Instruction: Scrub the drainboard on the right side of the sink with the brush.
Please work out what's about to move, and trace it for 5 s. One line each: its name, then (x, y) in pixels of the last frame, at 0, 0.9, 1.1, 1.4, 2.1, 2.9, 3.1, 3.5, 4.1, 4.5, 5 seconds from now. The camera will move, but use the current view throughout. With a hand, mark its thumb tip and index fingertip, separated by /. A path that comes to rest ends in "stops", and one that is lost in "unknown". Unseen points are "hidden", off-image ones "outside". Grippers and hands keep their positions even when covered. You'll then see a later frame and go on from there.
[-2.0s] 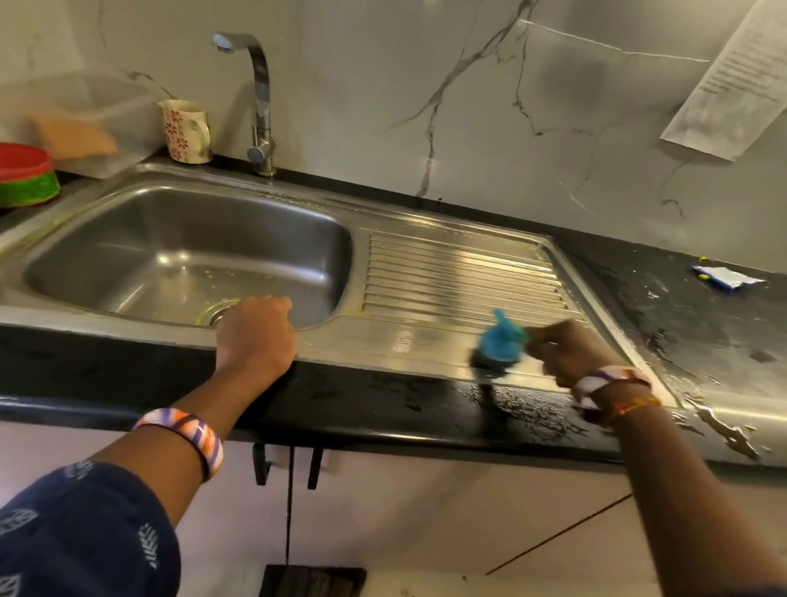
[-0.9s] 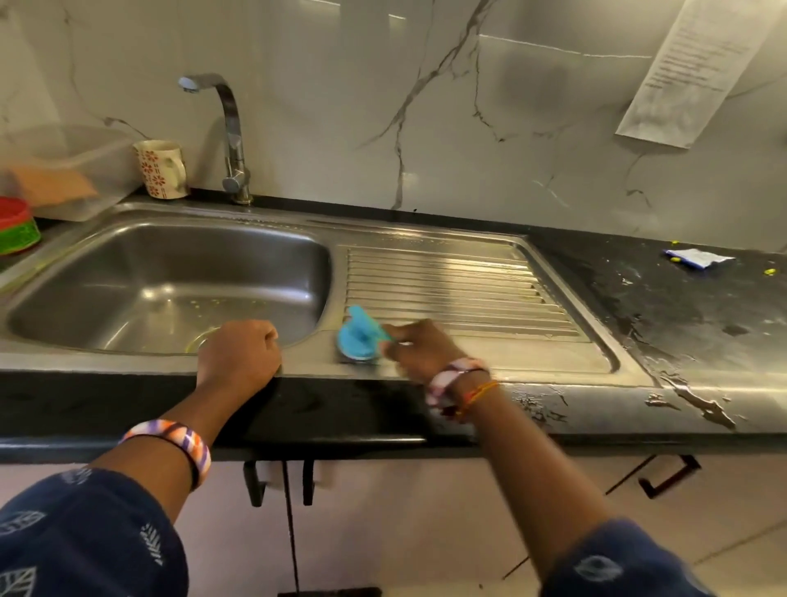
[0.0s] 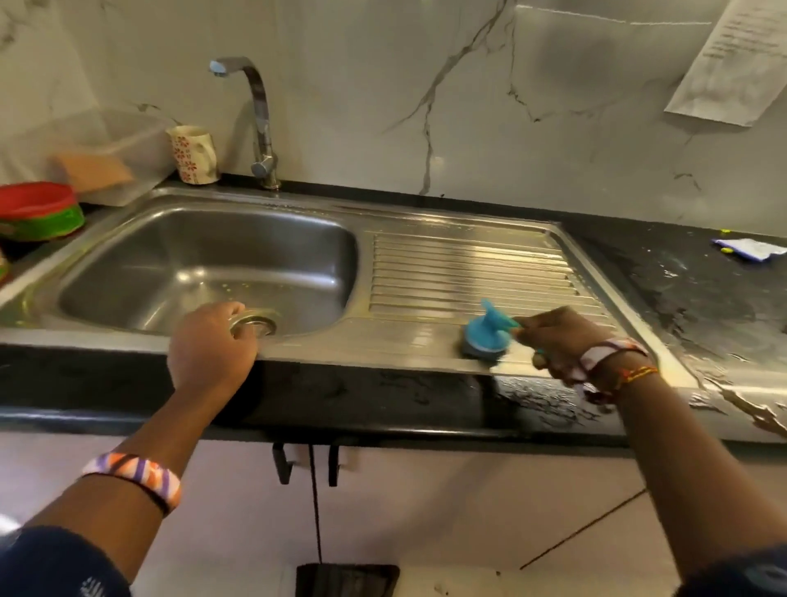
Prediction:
blue scrub brush with teal handle: (488, 334) (382, 323) (215, 309) (255, 311) (175, 301) (208, 307) (160, 301) (353, 311) (310, 312) (255, 310) (362, 311)
left hand: (237, 319)/(235, 299) (105, 336)/(37, 331) (109, 329)/(29, 332) (108, 330)/(17, 338) (73, 350)/(24, 353) (76, 354)/(42, 361) (74, 357)/(46, 364) (78, 354)/(36, 360) (76, 352)/(32, 352) (77, 349)/(28, 346) (73, 356)/(36, 364)
right hand: (514, 330)/(502, 327) (400, 311)/(378, 306) (237, 299)/(222, 295) (284, 292)/(272, 299) (212, 289)/(208, 294) (229, 285)/(205, 289) (207, 281)/(179, 283) (345, 276)/(327, 294) (324, 282)/(323, 295) (262, 278)/(254, 289) (327, 269)/(327, 289)

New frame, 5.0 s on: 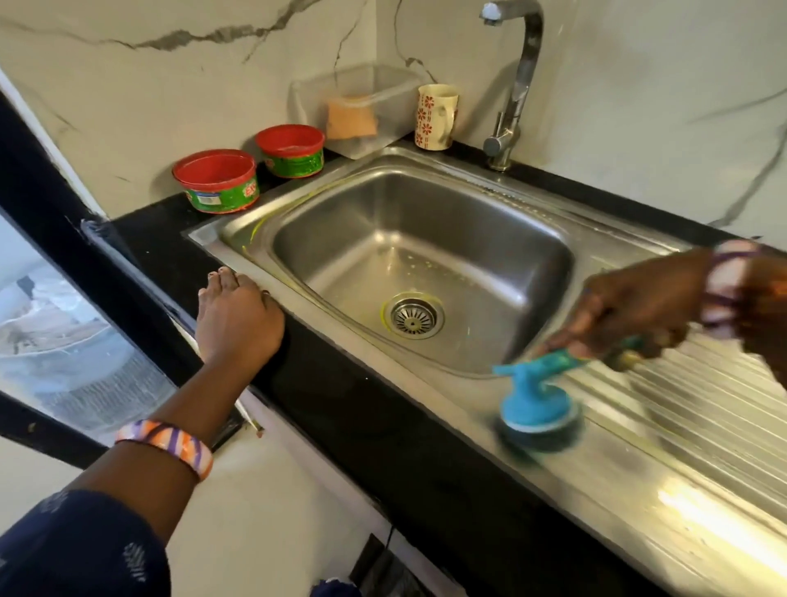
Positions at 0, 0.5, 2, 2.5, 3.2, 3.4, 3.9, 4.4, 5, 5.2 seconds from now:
blue scrub brush with teal handle: (536, 402) (308, 256) (374, 368) (503, 417) (265, 260) (279, 146) (279, 125) (291, 134) (288, 200) (372, 293)
left hand: (257, 295)/(237, 288) (259, 290)/(237, 278) (242, 299)/(196, 271) (240, 303)/(208, 271) (226, 283)/(234, 283) (246, 203)/(250, 191) (300, 156)/(296, 159) (299, 161)/(286, 153) (296, 228)/(233, 170) (314, 282)/(236, 238)
right hand: (512, 322)/(500, 345) (336, 257)/(329, 258) (413, 346)/(388, 348) (542, 396)/(525, 407) (305, 263)/(274, 236) (301, 158)/(290, 130) (283, 125)/(284, 123) (301, 129)/(298, 129) (323, 190)/(304, 180) (417, 271)/(398, 273)

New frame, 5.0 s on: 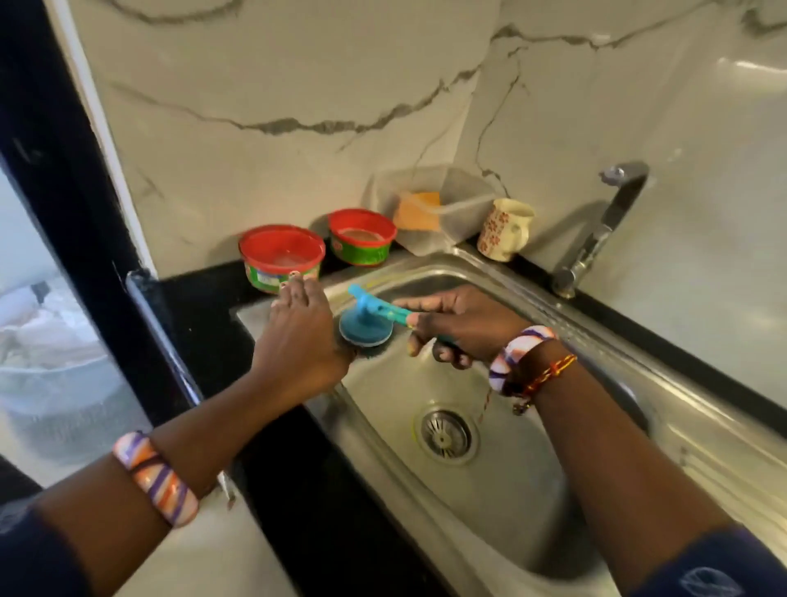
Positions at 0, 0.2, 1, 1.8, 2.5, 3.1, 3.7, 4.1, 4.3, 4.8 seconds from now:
blue scrub brush with teal handle: (366, 320) (446, 460) (333, 344) (373, 406) outside (305, 332) outside (307, 338) (318, 372) (470, 560)
left hand: (362, 344)/(309, 267) (369, 412)/(292, 339) (282, 378)/(250, 332) (253, 364)/(234, 336) stops
right hand: (408, 318)/(389, 302) (507, 449)/(480, 440) (383, 346)/(364, 338) (418, 388)/(403, 387) (622, 575)/(600, 587) (344, 318)/(341, 325) (603, 577)/(583, 569) (343, 323)/(338, 321) (361, 372)/(347, 362) (526, 560)/(493, 543)

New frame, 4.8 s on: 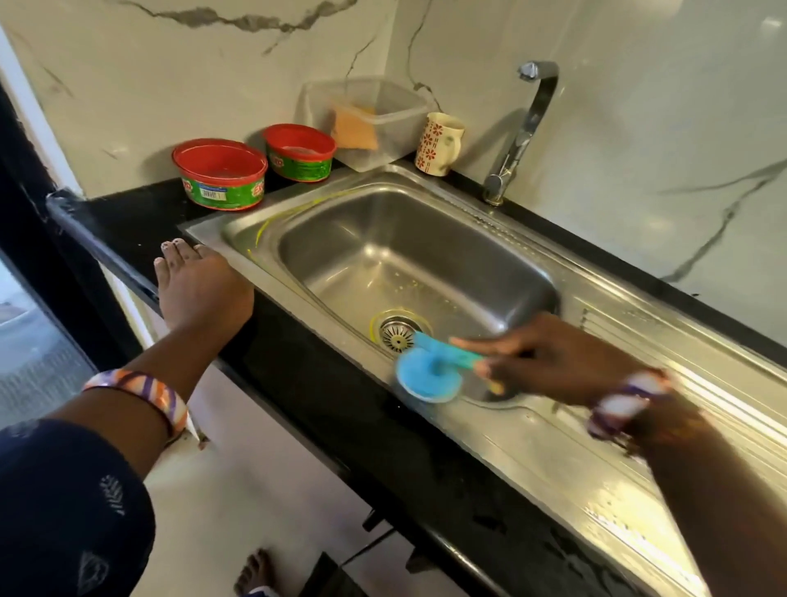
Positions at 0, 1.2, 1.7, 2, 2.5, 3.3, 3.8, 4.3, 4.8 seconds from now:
blue scrub brush with teal handle: (430, 368) (420, 343) (309, 258) (546, 429) (326, 273) (525, 416) (279, 238) (559, 434) (515, 410)
left hand: (216, 269)/(186, 242) (221, 277)/(193, 254) (219, 267)/(195, 240) (216, 269)/(192, 246) (217, 267)/(195, 246) (220, 273)/(198, 255) (219, 268)/(199, 245) (221, 273)/(196, 252) (229, 275)/(202, 254)
right hand: (470, 359)/(446, 353) (453, 335)/(439, 333) (347, 255)/(337, 262) (594, 411)/(555, 407) (351, 255)/(337, 251) (548, 397)/(529, 393) (301, 227)/(289, 223) (609, 429)/(573, 399) (540, 407)/(519, 378)

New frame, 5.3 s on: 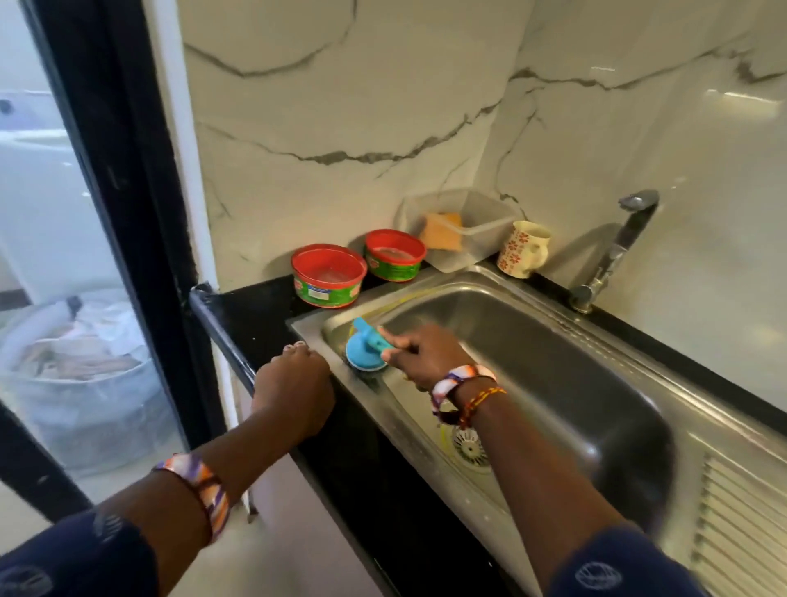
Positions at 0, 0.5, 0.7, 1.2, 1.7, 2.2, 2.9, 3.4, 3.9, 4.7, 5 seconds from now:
blue scrub brush with teal handle: (368, 347) (361, 309) (341, 316) (560, 545) (328, 345) (401, 293) (389, 226) (407, 243) (404, 225) (436, 288) (349, 326)
left hand: (318, 362)/(308, 347) (329, 355)/(316, 355) (328, 354)/(316, 355) (313, 359)/(314, 354) (296, 351)/(295, 356) (356, 275)/(363, 277) (389, 250)/(387, 245) (394, 249)/(390, 233) (383, 242)/(384, 241) (284, 339)/(285, 323) (287, 340)/(284, 320)
right hand: (381, 345)/(376, 324) (373, 306)/(372, 295) (360, 309)/(358, 301) (581, 520)/(581, 540) (346, 331)/(342, 328) (427, 292)/(411, 274) (402, 229)/(399, 232) (413, 238)/(411, 245) (423, 232)/(416, 231) (452, 296)/(451, 285) (387, 342)/(379, 315)

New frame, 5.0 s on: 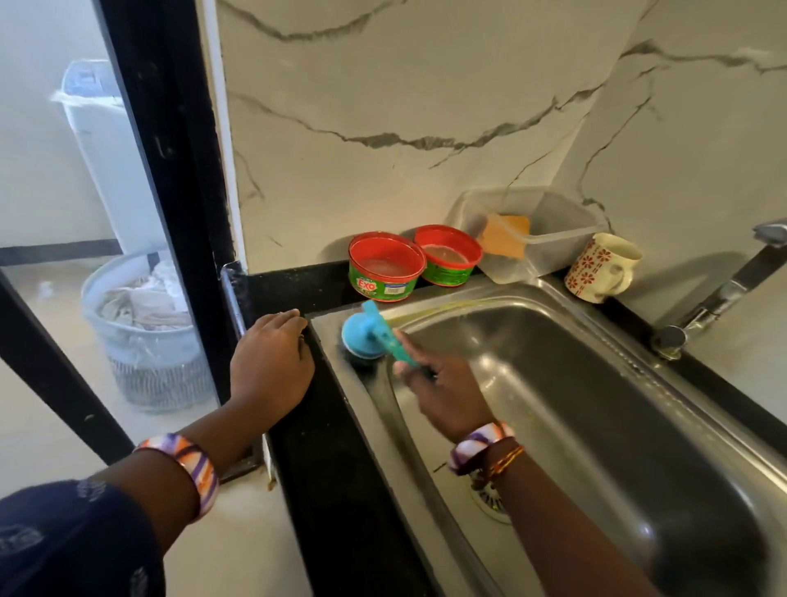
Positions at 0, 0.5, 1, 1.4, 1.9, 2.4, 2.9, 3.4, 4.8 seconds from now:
blue scrub brush with teal handle: (368, 334) (497, 296) (470, 299) (401, 321) (510, 292) (408, 312) (404, 309) (390, 312) (465, 314)
left hand: (301, 336)/(304, 313) (306, 336)/(306, 312) (305, 333)/(308, 310) (305, 332)/(307, 310) (306, 330)/(306, 309) (305, 330)/(307, 307) (306, 331)/(310, 307) (304, 328)/(307, 305) (293, 330)/(298, 298)
right hand: (407, 360)/(405, 326) (516, 305)/(514, 288) (508, 306)/(502, 289) (423, 347)/(420, 314) (533, 306)/(533, 289) (446, 323)/(443, 296) (427, 309)/(415, 296) (407, 309)/(396, 295) (469, 329)/(467, 309)

